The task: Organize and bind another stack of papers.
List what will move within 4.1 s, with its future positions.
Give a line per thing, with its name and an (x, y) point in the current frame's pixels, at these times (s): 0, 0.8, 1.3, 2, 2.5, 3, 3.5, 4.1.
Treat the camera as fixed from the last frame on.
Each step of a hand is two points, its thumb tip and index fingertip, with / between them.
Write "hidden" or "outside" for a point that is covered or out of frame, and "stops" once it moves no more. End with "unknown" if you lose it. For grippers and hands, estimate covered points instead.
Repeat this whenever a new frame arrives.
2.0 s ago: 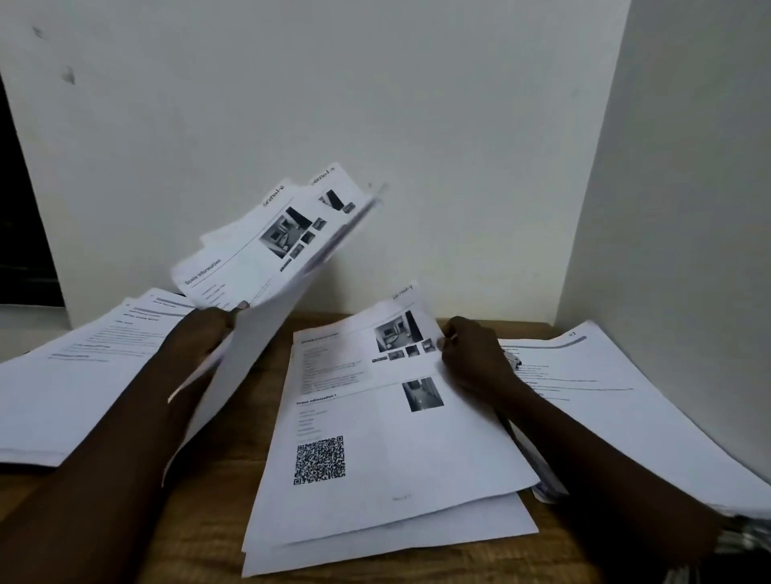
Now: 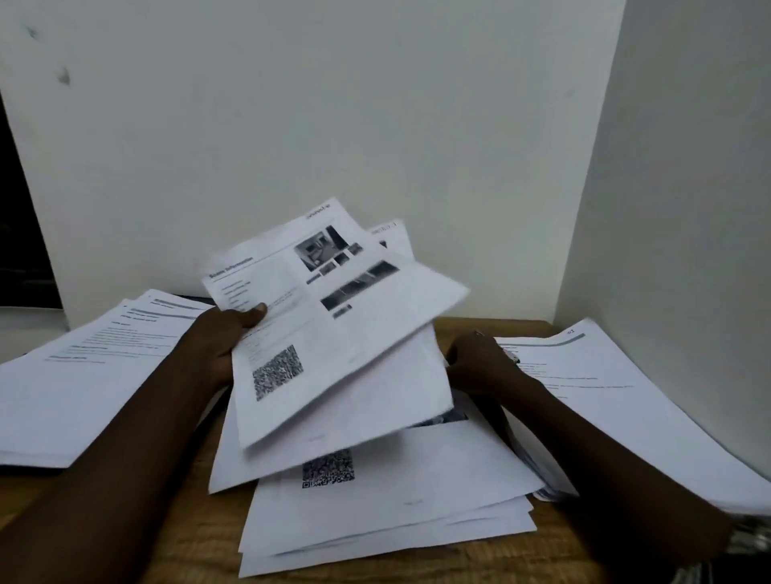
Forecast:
stack of sheets with photos and QR codes: (331, 355) (361, 372) (283, 319) (342, 373) (368, 411) (361, 426) (385, 339) (367, 209)
left hand: (267, 309)/(272, 300) (298, 302)/(312, 305) (210, 294)/(222, 290) (280, 320)/(289, 323) (318, 364)/(293, 331) (322, 369)/(298, 334) (341, 309)/(341, 308) (326, 244)/(321, 223)
right hand: (439, 370)/(457, 372) (436, 329)/(440, 310) (521, 323)/(514, 303) (462, 368)/(455, 370) (432, 355)/(460, 358) (410, 388)/(405, 376) (439, 304)/(429, 285) (440, 250)/(433, 227)

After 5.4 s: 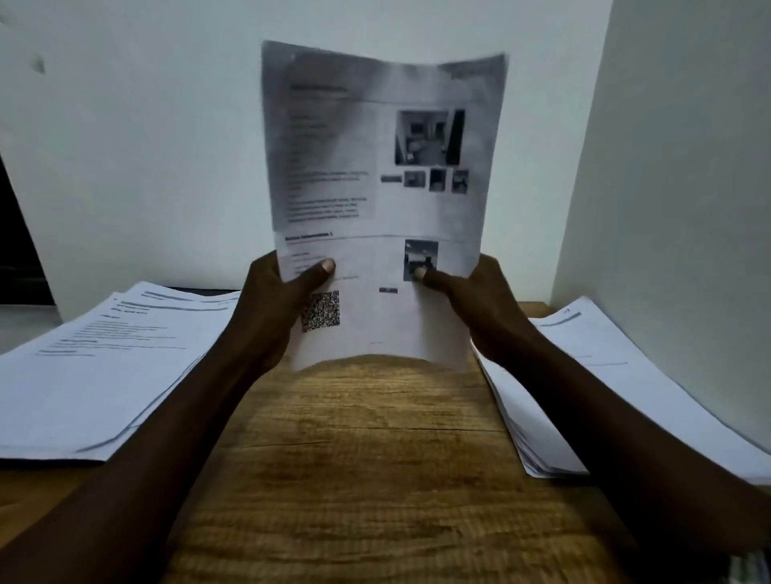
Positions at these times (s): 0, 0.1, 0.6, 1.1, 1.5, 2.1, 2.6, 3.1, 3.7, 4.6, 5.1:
stack of sheets with photos and QR codes: (381, 217) (375, 241) (353, 355) (381, 396) (377, 398) (375, 401) (378, 402) (378, 400) (370, 397) (376, 397) (369, 398)
left hand: (330, 267)/(331, 250) (336, 288)/(338, 268) (287, 286)/(301, 285) (325, 295)/(337, 295) (303, 287)/(310, 287) (302, 288)/(307, 287) (303, 285)/(306, 286) (301, 284)/(303, 286) (285, 281)/(283, 283) (297, 282)/(302, 282) (286, 282)/(291, 284)
right hand: (414, 271)/(423, 254) (409, 284)/(416, 268) (400, 359)/(382, 346) (434, 296)/(435, 290) (435, 298)/(440, 293) (436, 295)/(443, 283) (430, 298)/(447, 292) (433, 293)/(442, 297) (379, 309)/(385, 335) (424, 292)/(435, 295) (408, 262)/(394, 329)

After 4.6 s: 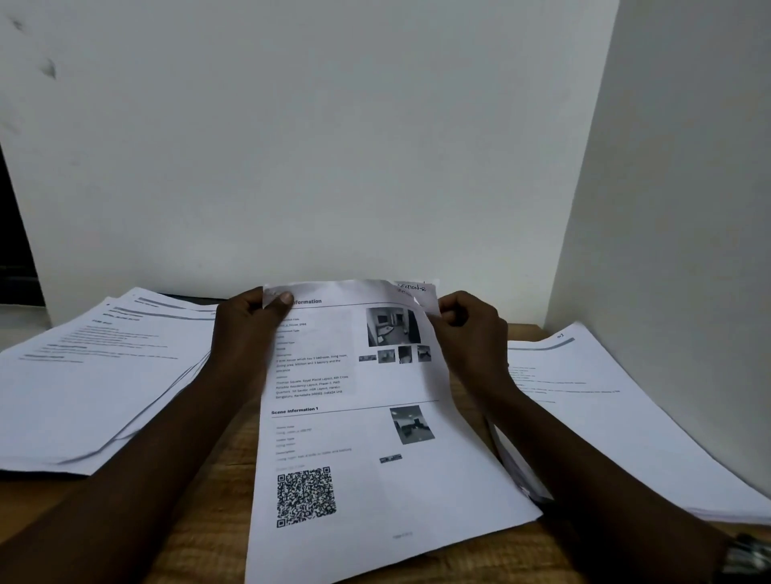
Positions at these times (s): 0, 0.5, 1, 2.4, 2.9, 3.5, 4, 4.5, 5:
stack of sheets with photos and QR codes: (367, 415) (361, 417) (367, 418) (366, 414) (356, 408) (356, 398) (386, 243) (381, 262) (380, 259)
left hand: (293, 296)/(299, 296) (283, 295)/(288, 298) (293, 298)/(300, 298) (292, 295)/(297, 298) (277, 291)/(282, 293) (275, 281)/(282, 278) (326, 250)/(328, 241) (329, 272)/(329, 255) (337, 299)/(337, 280)
right hand: (420, 311)/(431, 315) (406, 282)/(388, 348) (427, 314)/(448, 299) (428, 310)/(439, 295) (402, 295)/(404, 321) (389, 328)/(392, 343) (447, 238)/(446, 240) (431, 247)/(432, 236) (434, 256)/(429, 255)

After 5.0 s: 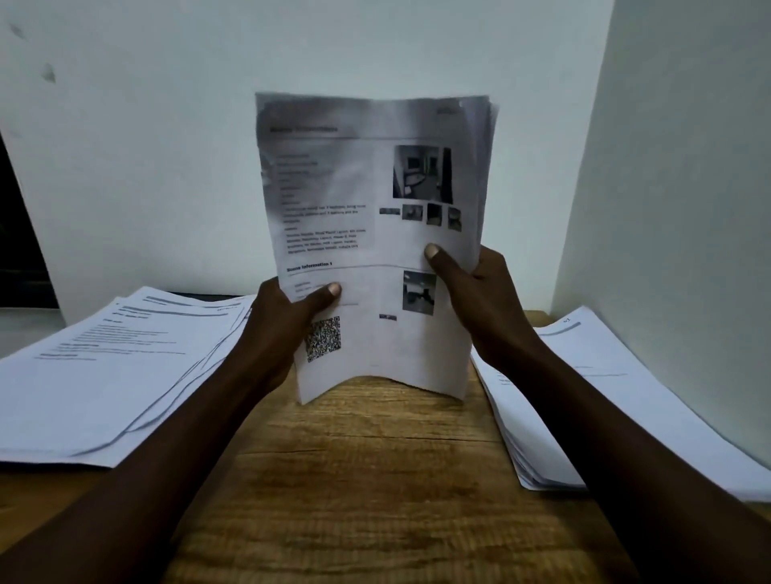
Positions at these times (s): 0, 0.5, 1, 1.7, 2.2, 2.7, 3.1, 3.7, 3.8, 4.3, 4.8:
stack of sheets with photos and QR codes: (378, 247) (376, 334) (366, 409) (372, 431) (371, 437) (367, 435) (369, 436) (369, 441) (369, 443) (367, 442) (362, 442)
small silver and blue stapler: hidden hidden hidden hidden (478, 335) (473, 331) (410, 302) (382, 321) (380, 324) (376, 329) (379, 324)
left hand: (337, 289)/(336, 270) (316, 280)/(334, 284) (325, 320)/(338, 310) (313, 333)/(315, 331) (314, 342)/(312, 343) (319, 343)/(315, 345) (336, 323)/(331, 320) (341, 326)/(339, 327) (339, 325)/(338, 325) (343, 327)/(341, 324) (375, 340)/(373, 305)
right hand: (431, 242)/(427, 241) (409, 295)/(416, 311) (420, 288)/(417, 310) (448, 330)/(441, 329) (462, 347)/(480, 323) (460, 326)/(471, 334) (395, 314)/(398, 295) (363, 334)/(367, 308) (358, 337)/(364, 311) (358, 338)/(359, 312) (372, 324)/(367, 309)

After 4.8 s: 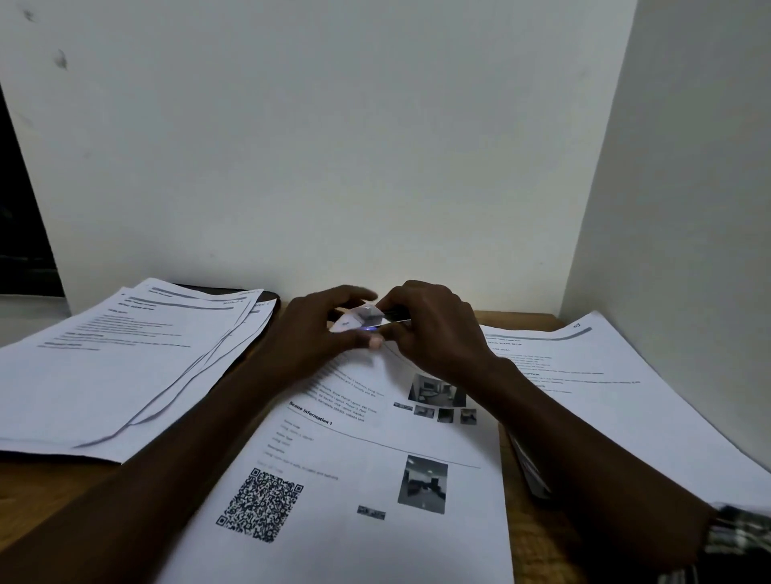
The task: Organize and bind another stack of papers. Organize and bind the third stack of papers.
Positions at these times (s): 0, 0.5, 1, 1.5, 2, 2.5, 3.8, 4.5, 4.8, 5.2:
stack of sheets with photos and QR codes: (367, 443) (367, 445) (368, 446) (366, 446) (349, 441) (342, 442) (355, 449) (357, 395) (379, 384) (615, 354)
small silver and blue stapler: (388, 323) (382, 325) (380, 325) (396, 338) (435, 337) (432, 344) hidden hidden hidden hidden
left hand: (384, 339)/(382, 303) (369, 340)/(368, 327) (369, 337)/(360, 329) (366, 361)/(374, 293) (338, 318)/(333, 326) (336, 310)/(328, 316) (354, 305)/(334, 311) (316, 291)/(322, 286) (308, 303)/(322, 299) (516, 328)/(524, 317)
right hand: (380, 323)/(375, 308) (383, 326)/(378, 313) (385, 325)/(378, 315) (389, 352)/(382, 321) (435, 347)/(431, 335) (436, 351)/(426, 342) (374, 304)/(369, 303) (406, 282)/(454, 230) (454, 349)/(449, 342) (666, 314)/(658, 289)

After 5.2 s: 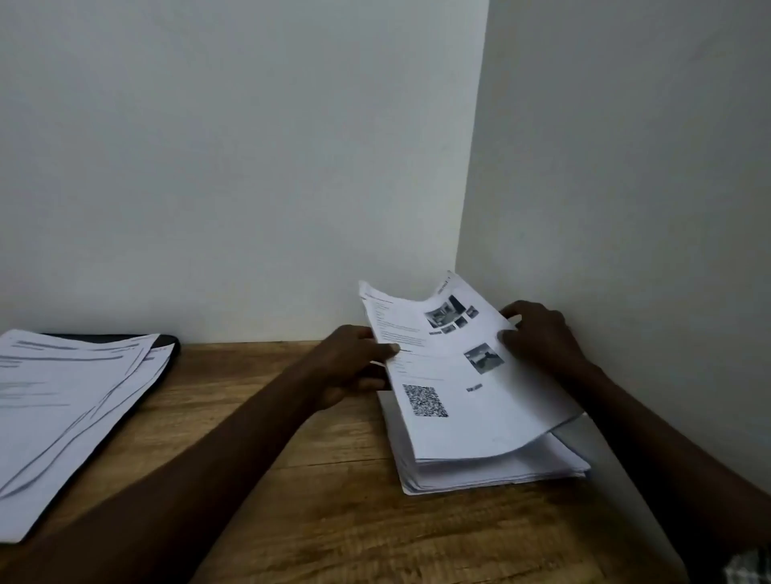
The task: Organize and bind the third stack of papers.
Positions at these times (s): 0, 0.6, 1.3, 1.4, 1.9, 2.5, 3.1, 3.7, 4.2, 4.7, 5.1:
stack of sheets with photos and QR codes: (458, 371) (470, 415) (472, 412) (467, 412) (475, 409) stops
stack of text-only printed sheets: (48, 409) (48, 409) (48, 409) (48, 409) outside (28, 439) (162, 343) (216, 317) (188, 370) (235, 385) (233, 394)
small silver and blue stapler: hidden (329, 382) (329, 382) (329, 382) (329, 382) (329, 382) (329, 382) (329, 382) (329, 382) (346, 362) hidden
left hand: (393, 356)/(401, 345) (407, 403)/(383, 383) (326, 385)/(325, 347) (295, 377)/(289, 340) outside (14, 402)/outside (98, 330)/(79, 326) (182, 283)/(178, 263) (145, 348)/(146, 336) (195, 372)/(203, 350) (195, 358)/(207, 347)
right hand: (500, 335)/(496, 316) (488, 407)/(486, 373) (377, 354)/(377, 344) (376, 352)/(378, 345) (173, 380)/(194, 382) (104, 406)/(120, 404) (225, 346)/(223, 328) (263, 290)/(277, 256) (329, 389)/(334, 360) (342, 360)/(354, 353) (293, 361)/(291, 366)

